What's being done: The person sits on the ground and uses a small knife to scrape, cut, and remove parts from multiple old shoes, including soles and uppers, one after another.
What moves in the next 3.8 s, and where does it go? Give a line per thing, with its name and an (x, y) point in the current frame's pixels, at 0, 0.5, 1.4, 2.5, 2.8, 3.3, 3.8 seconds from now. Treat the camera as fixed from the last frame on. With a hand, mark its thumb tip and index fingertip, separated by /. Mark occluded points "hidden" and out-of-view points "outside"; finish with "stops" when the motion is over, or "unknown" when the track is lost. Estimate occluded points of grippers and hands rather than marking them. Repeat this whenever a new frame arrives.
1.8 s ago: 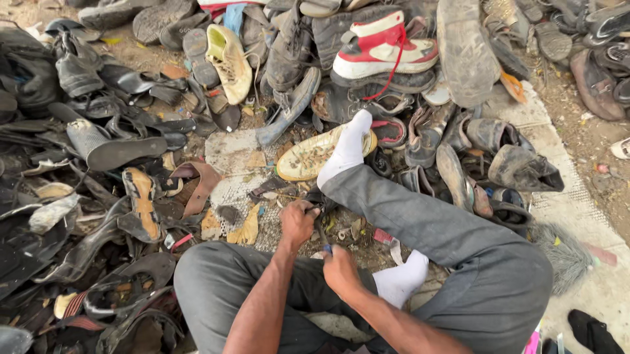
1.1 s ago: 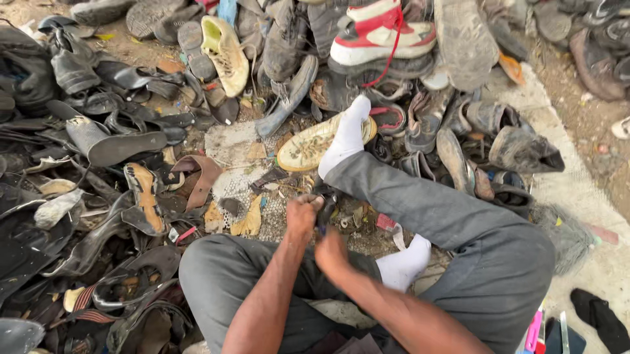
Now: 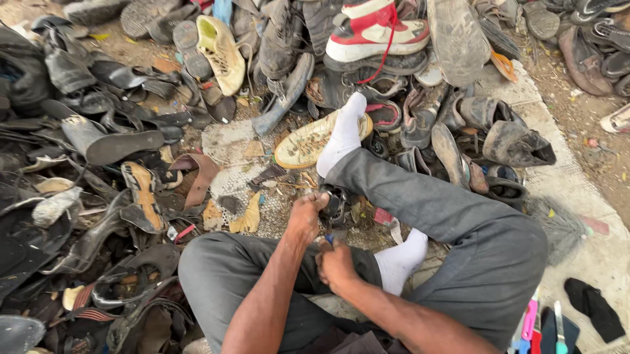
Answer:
blue-handled knife: (329, 236) (339, 242) (339, 210) (332, 221) (328, 216) (324, 205) (328, 215)
black shoe (sole part): (336, 205) (338, 203) (285, 196) (277, 206) (276, 202) (279, 215) (278, 212)
left hand: (327, 195)/(329, 197) (338, 228)/(333, 227) (331, 187)/(324, 189) (313, 180)/(313, 186) (309, 178)/(310, 181) (298, 177)/(299, 175) (294, 179)/(296, 178)
right hand: (321, 251)/(322, 246) (341, 244)/(338, 252) (339, 211)/(342, 213) (336, 230)/(338, 228) (329, 220)/(331, 222) (324, 209)/(327, 210) (331, 219)/(333, 225)

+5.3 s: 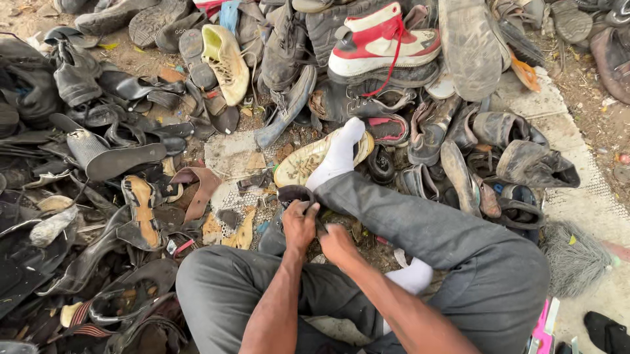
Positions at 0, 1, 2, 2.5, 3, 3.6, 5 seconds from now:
blue-handled knife: (321, 228) (336, 221) (322, 222) (321, 238) (323, 266) (355, 239) (360, 259)
black shoe (sole part): (281, 228) (280, 229) (287, 231) (293, 226) (300, 214) (329, 227) (341, 224)
left hand: (316, 204)/(309, 204) (312, 203)/(309, 204) (309, 196)/(307, 198) (301, 194)/(303, 194) (321, 212)/(298, 203) (346, 219)/(334, 229) (342, 217)/(340, 233)
right hand: (323, 234)/(325, 232) (339, 229)/(340, 235) (322, 223)/(324, 228) (320, 240)/(325, 245) (326, 275)/(331, 282) (353, 240)/(360, 244) (353, 276)/(357, 280)

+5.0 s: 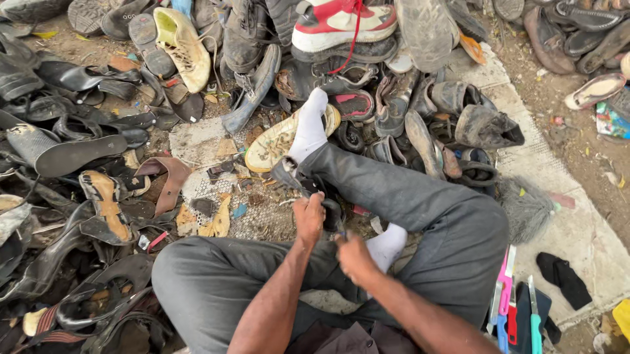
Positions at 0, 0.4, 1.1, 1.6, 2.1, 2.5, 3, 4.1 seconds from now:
blue-handled knife: (342, 235) (336, 237) (333, 238) (303, 247) (299, 188) (289, 185) (298, 204) (300, 210)
black shoe (sole part): (321, 202) (322, 205) (319, 203) (298, 209) stops
black leather shoe upper: hidden hidden hidden (272, 200) (262, 212) (261, 213) (257, 218) (250, 220)
left hand: (322, 195)/(320, 210) (320, 197)/(320, 207) (311, 200)/(311, 212) (263, 203)/(232, 182) (284, 183)/(278, 190) (279, 184)/(276, 189) (276, 190)/(273, 194) (256, 194)/(253, 199)
right hand: (337, 251)/(340, 255) (327, 242)/(331, 248) (326, 239)/(328, 248) (311, 255)/(312, 249) (304, 193)/(298, 181) (302, 196)/(296, 188) (311, 217)/(305, 204) (307, 220)/(300, 212)

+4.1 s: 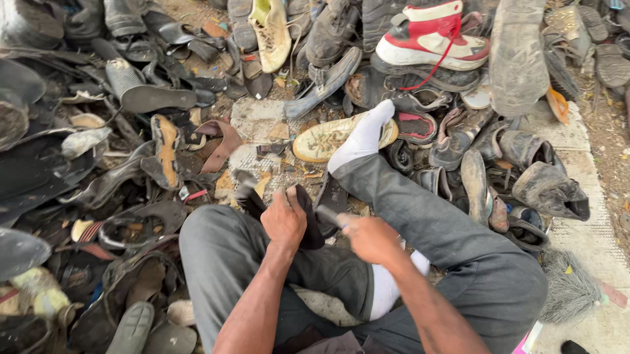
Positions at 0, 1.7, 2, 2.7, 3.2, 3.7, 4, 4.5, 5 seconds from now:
blue-handled knife: (335, 217) (339, 225) (356, 204) (344, 216) (381, 234) (384, 174) (385, 138) (342, 252) (362, 268)
black shoe (sole part): (331, 202) (331, 202) (331, 202) (331, 202) (354, 242) (565, 84) hidden hidden hidden
black leather shoe upper: (285, 211) (62, 196) (302, 181) hidden hidden hidden hidden hidden hidden
dirty cream sneaker: (340, 139) (340, 139) (340, 139) (340, 139) (340, 139) (340, 139) (340, 139) (349, 136) (368, 153)
left hand: (298, 189)/(294, 193) (85, 153)/(91, 150) (305, 173)/(306, 169) (159, 151)/(138, 143) (301, 171)/(293, 161) (305, 172)/(298, 165) (308, 169)/(301, 164) (320, 140)/(302, 148) (339, 160)/(328, 161)
right hand: (339, 229)/(334, 218) (335, 235)/(338, 216) (347, 219)/(360, 203) (335, 228)/(349, 227) (371, 256)/(377, 249) (514, 138)/(505, 120) (383, 139)/(383, 128) (334, 259)/(333, 255) (354, 277)/(351, 273)

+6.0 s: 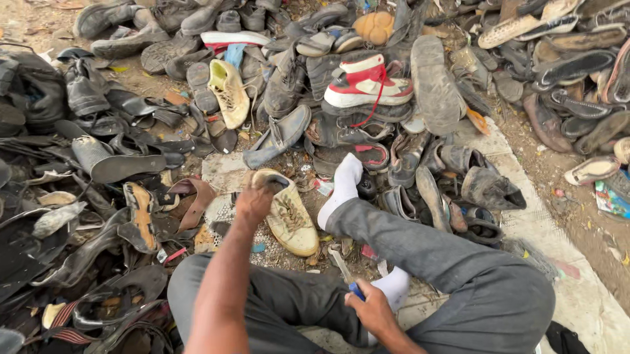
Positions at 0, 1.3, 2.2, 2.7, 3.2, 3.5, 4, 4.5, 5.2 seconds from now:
blue-handled knife: (349, 279) (336, 272) (332, 258) (286, 228) (284, 228) (284, 235) (289, 238) (292, 248) (283, 246)
dirty cream sneaker: (287, 213) (286, 205) (286, 203) (285, 202) stops
left hand: (269, 194)/(270, 189) (273, 224)/(272, 229) (274, 234)/(267, 233) (277, 238)/(273, 240) (274, 240)/(272, 239) (274, 239)/(274, 238) (275, 235)/(274, 231) (278, 228)/(276, 228) (279, 231)/(278, 227)
right hand: (348, 294)/(350, 288) (338, 290)/(335, 288) (334, 270)/(332, 265) (291, 234)/(295, 233) (292, 242)/(294, 238) (293, 244)/(294, 239) (289, 242)/(293, 251) (289, 255)/(295, 265) (280, 255)/(286, 260)

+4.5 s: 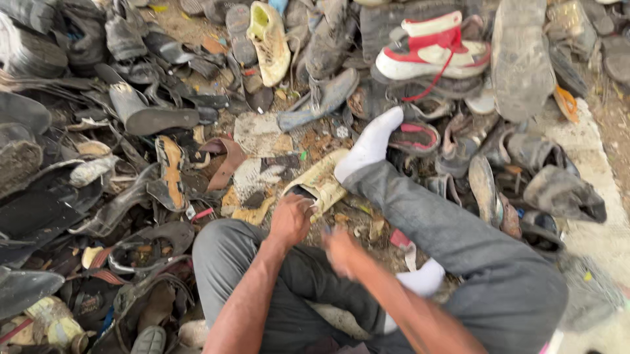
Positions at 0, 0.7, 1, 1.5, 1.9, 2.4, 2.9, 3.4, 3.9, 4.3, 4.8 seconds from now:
blue-handled knife: (326, 230) (317, 227) (316, 232) (319, 278) (370, 251) (396, 245) (365, 218) (364, 230) (359, 250) (354, 248) (354, 238)
dirty cream sneaker: (320, 183) (321, 183) (321, 185) (319, 186) (326, 187) (334, 175) (333, 177) (332, 173) (332, 179) stops
left hand: (313, 210)/(311, 209) (314, 214)/(313, 210) (312, 211)/(310, 208) (309, 205)/(305, 203) (311, 225)/(307, 222) (367, 216)/(358, 212) (366, 215)/(354, 214) (367, 207)/(360, 204) (360, 194)/(359, 195) (357, 186)/(357, 185) (352, 178)/(348, 175)
right hand: (321, 237)/(326, 249) (312, 235)/(318, 242) (313, 239)/(318, 247) (322, 286)/(321, 304) (376, 259)/(368, 251) (399, 250)/(391, 249) (366, 224)/(368, 225) (368, 240)/(368, 240) (359, 252)/(363, 254) (353, 249)/(356, 249) (350, 242)/(351, 245)

